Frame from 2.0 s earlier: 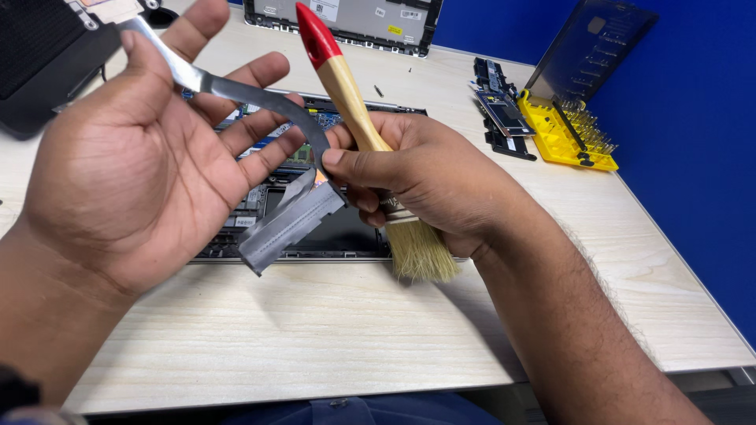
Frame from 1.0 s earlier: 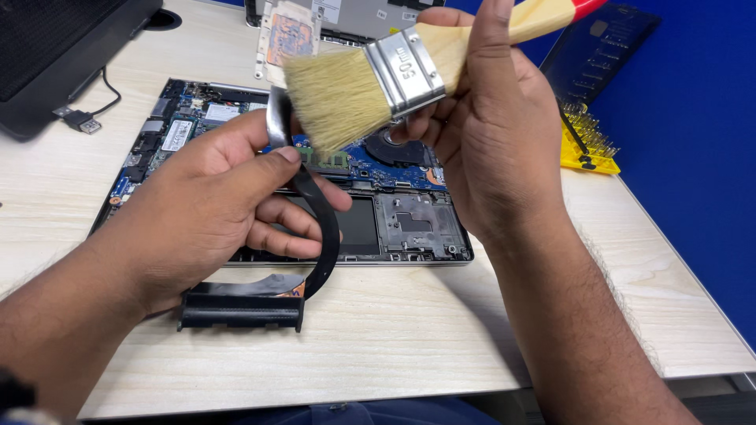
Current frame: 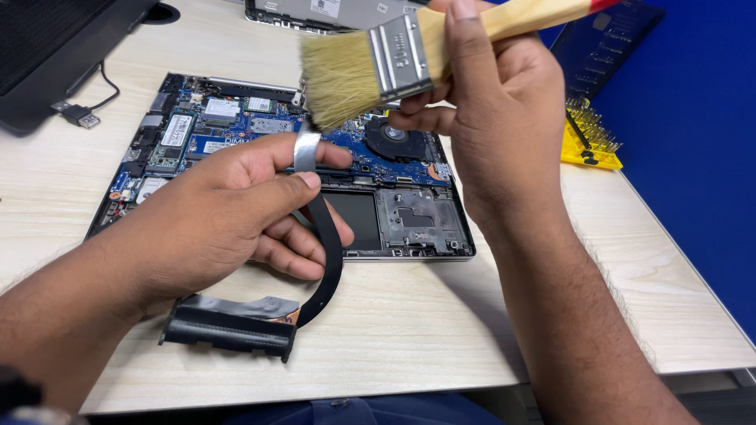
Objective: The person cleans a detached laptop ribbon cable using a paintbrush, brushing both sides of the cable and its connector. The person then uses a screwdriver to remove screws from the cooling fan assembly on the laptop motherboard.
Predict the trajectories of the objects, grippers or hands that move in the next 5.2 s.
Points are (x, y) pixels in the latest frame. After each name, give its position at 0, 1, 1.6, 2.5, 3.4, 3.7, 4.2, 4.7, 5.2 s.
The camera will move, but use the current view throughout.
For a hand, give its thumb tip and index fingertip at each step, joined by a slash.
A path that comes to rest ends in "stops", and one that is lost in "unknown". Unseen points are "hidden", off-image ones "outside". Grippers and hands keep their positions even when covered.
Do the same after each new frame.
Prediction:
black curved laptop heat pipe (heatsink): (319, 215) (327, 213) (263, 123) (243, 115) (270, 124) (272, 126) (274, 130) (266, 159) (273, 160)
wooden paintbrush with red tip: (437, 47) (392, 95) (418, 107) (411, 81) (428, 103) (434, 133) (452, 121) (504, 35) (452, 35)
left hand: (311, 175)/(336, 168) (220, 73)/(306, 104) (168, 68)/(193, 50) (164, 70)/(188, 52) (163, 65)/(189, 43) (162, 63)/(190, 42) (171, 67)/(195, 45) (225, 74)/(252, 88) (208, 34)/(350, 77)
right hand: (470, 21)/(425, 39) (400, 79)/(377, 76) (417, 81)/(399, 93) (421, 76)/(393, 89) (448, 61)/(416, 81) (424, 75)/(407, 110) (471, 54)/(449, 89) outside/(487, 15) (513, 7)/(427, 62)

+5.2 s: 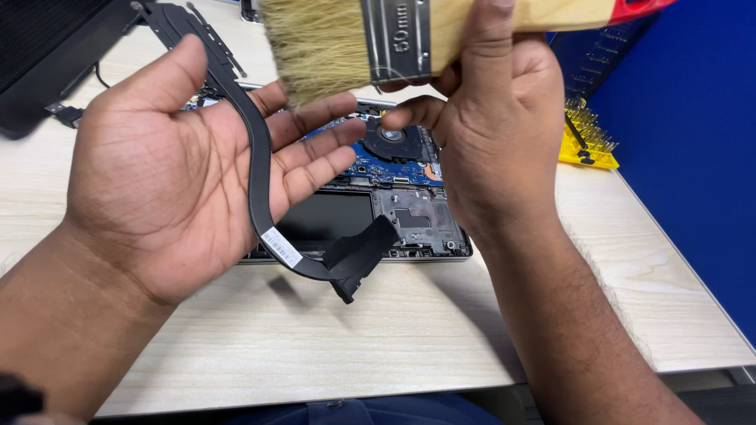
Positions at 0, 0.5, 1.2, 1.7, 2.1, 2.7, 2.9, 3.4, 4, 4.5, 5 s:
black curved laptop heat pipe (heatsink): (260, 159) (263, 171) (237, 109) (237, 129) (232, 134) (208, 133) (214, 137) (302, 155) (378, 175) (456, 187) (711, 213)
wooden paintbrush with red tip: (439, 29) hidden hidden hidden (383, 148) (525, 117) (560, 173) (552, 229) (530, 223) (589, 292) (589, 292)
left hand: (189, 30)/(337, 73) (136, 7)/(290, 71) (175, 20)/(217, 58) (172, 17)/(219, 55) (151, 13)/(194, 55) (105, 9)/(152, 54) (124, 28)/(173, 51) (245, 59)/(314, 66) (325, 75)/(395, 87) (418, 108)/(482, 129) (625, 117)/(683, 143)
right hand: outside/(415, 57) (378, 101)/(347, 103) (402, 50)/(385, 57) (373, 92)/(365, 120) (399, 103)/(387, 125) (564, 52)/(510, 104) (566, 102)/(534, 145) (512, 200)/(529, 199) (510, 191)/(516, 210) (560, 149)/(528, 169) (753, 293)/(698, 266)

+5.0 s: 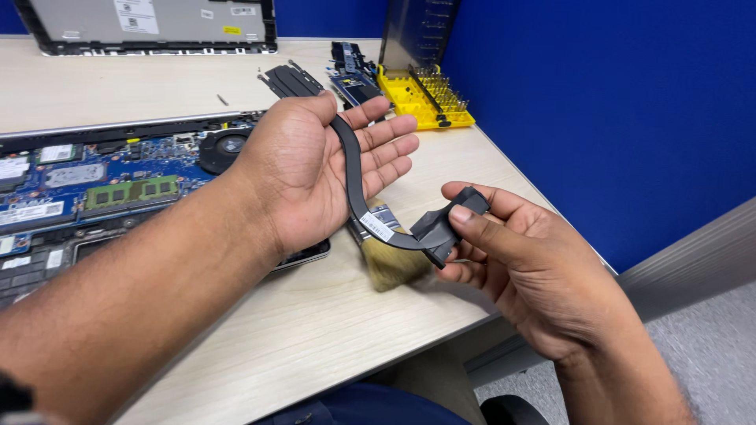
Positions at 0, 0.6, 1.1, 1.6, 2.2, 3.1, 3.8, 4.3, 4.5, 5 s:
black curved laptop heat pipe (heatsink): (353, 165) (467, 192) (475, 207) (470, 205) (476, 207) (461, 207) (314, 209) stops
left hand: (327, 93)/(393, 102) (476, 144)/(469, 175) (483, 173)/(471, 191) (479, 172)/(463, 195) (481, 168)/(464, 195) (475, 178)/(453, 203) (366, 229)/(376, 222) (51, 178)/(98, 175) outside/(8, 173) outside
right hand: (465, 210)/(444, 199) (540, 230)/(522, 222) (535, 238)/(536, 224) (488, 265)/(529, 222) (464, 249)/(498, 214) (454, 238)/(474, 229) (372, 218)/(382, 203) (229, 192)/(259, 183) (231, 195)/(252, 184) (210, 194)/(219, 164)

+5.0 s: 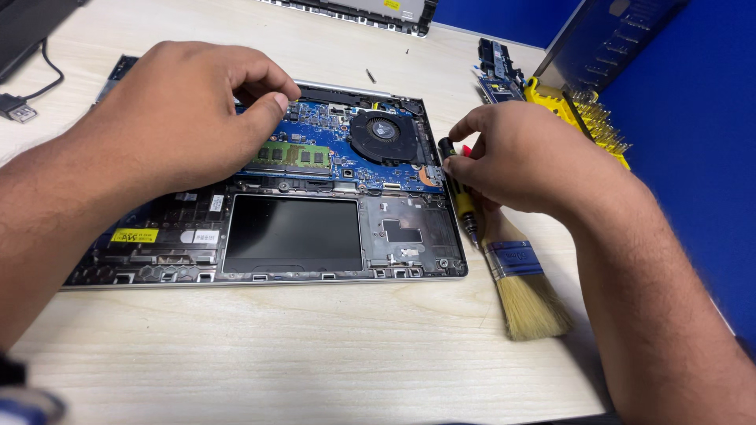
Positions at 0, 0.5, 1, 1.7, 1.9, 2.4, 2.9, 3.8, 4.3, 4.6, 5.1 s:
yellow and black screwdriver: (461, 195) (449, 165) (449, 103) (450, 51) (477, 57) (457, 52) (392, 58) (380, 54) (376, 53) stops
left hand: (271, 107)/(280, 94) (301, 139)/(300, 131) (297, 148)/(299, 138) (299, 147)/(301, 135) (299, 146)/(303, 136) (303, 149)/(302, 139) (312, 161)/(315, 143) (316, 161)/(314, 147) stops
right hand: (459, 170)/(465, 141) (456, 181)/(449, 140) (451, 107)/(454, 30) (450, 64)/outside (483, 49)/outside (462, 52)/outside (386, 66)/outside (383, 65)/outside (375, 69)/(412, 3) (358, 67)/(404, 7) (368, 62)/(393, 15)

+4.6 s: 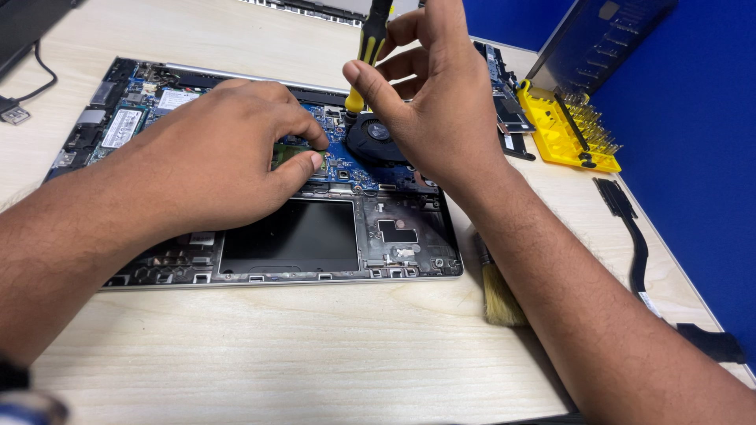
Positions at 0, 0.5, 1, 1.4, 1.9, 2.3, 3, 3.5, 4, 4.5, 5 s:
yellow and black screwdriver: (367, 54) (368, 57) (373, 58) (367, 58) (371, 57) (370, 58) (415, 55) (466, 64) (459, 110) (430, 101) (423, 125)
left hand: (310, 162)/(309, 147) (312, 162)/(309, 148) (311, 163)/(308, 149) (311, 164)/(310, 149) (315, 163)/(311, 152) (313, 166)/(314, 147) (314, 166)/(311, 150) (355, 180)/(342, 147) (333, 178)/(330, 159) (333, 185)/(330, 163) (337, 185)/(336, 162)
right hand: (352, 68)/(397, 10) (362, 63)/(386, 18) (365, 47)/(394, 17) (375, 45)/(387, 5) (356, 56)/outside (373, 63)/outside (410, 46)/(443, 3) (465, 62)/outside (416, 120)/(427, 118) (397, 118)/(405, 114) (385, 166)/(390, 115)

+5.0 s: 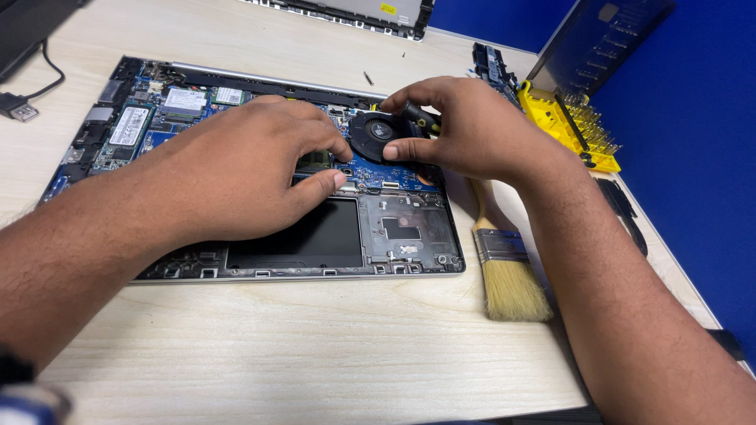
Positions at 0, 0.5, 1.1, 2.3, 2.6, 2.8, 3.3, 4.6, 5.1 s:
yellow and black screwdriver: (425, 122) (433, 119) (446, 112) (453, 124) (453, 122) (473, 111) (480, 113) (484, 157) (464, 130)
left hand: (340, 182)/(339, 158) (337, 184)/(334, 159) (337, 183)/(336, 159) (369, 158)/(390, 78) (365, 154)/(390, 69) (367, 153)/(384, 77) (367, 160)/(384, 54) (360, 166)/(373, 63) (366, 151)/(353, 28)
right hand: (388, 162)/(393, 112) (390, 167)/(388, 105) (403, 162)/(402, 79) (412, 166)/(398, 88) (413, 163)/(402, 78) (433, 130)/(430, 62) (439, 131)/(431, 83) (424, 123)/(449, 148) (422, 135)/(420, 122)

